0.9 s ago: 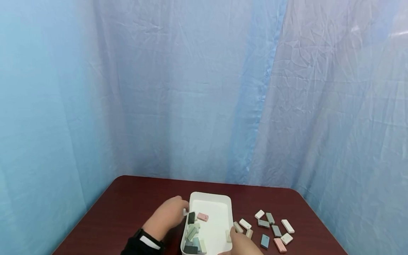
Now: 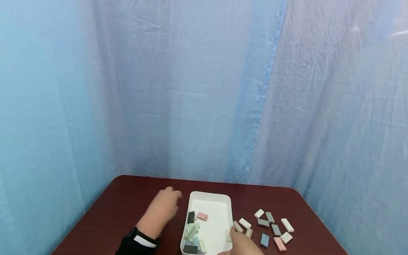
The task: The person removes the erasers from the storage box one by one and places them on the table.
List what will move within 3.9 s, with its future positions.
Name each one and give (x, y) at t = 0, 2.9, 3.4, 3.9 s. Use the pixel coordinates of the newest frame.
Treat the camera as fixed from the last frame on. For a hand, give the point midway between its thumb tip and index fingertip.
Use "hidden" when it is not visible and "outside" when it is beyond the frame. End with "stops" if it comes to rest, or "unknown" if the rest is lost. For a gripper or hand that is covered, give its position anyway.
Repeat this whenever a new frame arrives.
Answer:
left hand: (179, 205) (204, 228) (175, 211) (175, 213)

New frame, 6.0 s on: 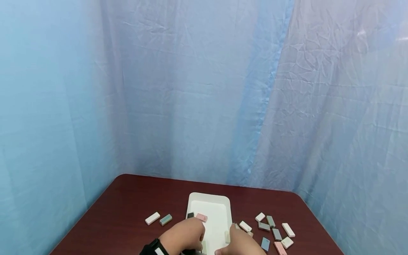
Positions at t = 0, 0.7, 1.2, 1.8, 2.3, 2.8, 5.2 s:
left hand: (199, 245) (197, 244) (196, 237) (174, 213) (174, 215) (177, 215) (162, 202)

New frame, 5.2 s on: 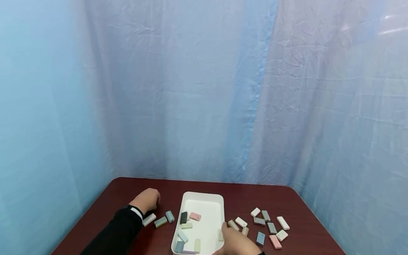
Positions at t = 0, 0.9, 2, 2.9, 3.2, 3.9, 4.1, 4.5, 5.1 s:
light blue eraser: (183, 237) (183, 237) (183, 237) (183, 237) (183, 237) hidden hidden hidden (178, 198)
left hand: (158, 204) (199, 231) (198, 233) (141, 206) (154, 202) (191, 239) (192, 243) (195, 245) (181, 201)

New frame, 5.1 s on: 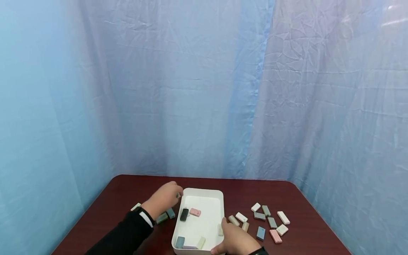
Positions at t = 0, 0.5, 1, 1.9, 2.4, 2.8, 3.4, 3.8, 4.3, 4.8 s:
light blue eraser: (178, 195) (167, 200) stops
pink eraser: (195, 212) (195, 212) (195, 212) hidden hidden (169, 191) (164, 192) (161, 192) (156, 193) (156, 193)
black eraser: (184, 215) (184, 215) (184, 215) (184, 215) (184, 215) (184, 215) (184, 215) (184, 215) (188, 218) (191, 221)
left hand: (181, 198) (168, 200) unknown

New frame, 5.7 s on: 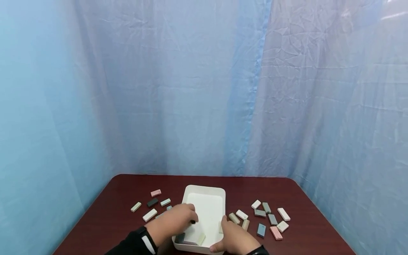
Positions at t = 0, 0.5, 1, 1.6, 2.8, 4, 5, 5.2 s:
black eraser: (193, 222) hidden hidden (148, 223) stops
pale yellow eraser: (201, 239) (201, 239) (201, 239) (199, 241) (174, 210) hidden (136, 224) (136, 224)

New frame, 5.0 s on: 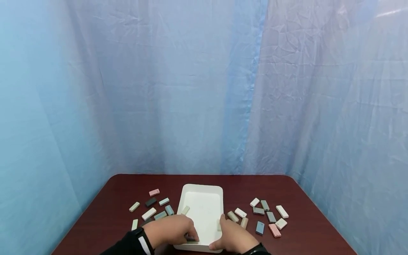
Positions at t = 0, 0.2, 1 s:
purple eraser: (190, 239) (193, 236) (167, 194)
left hand: (196, 242) (196, 239) (174, 197)

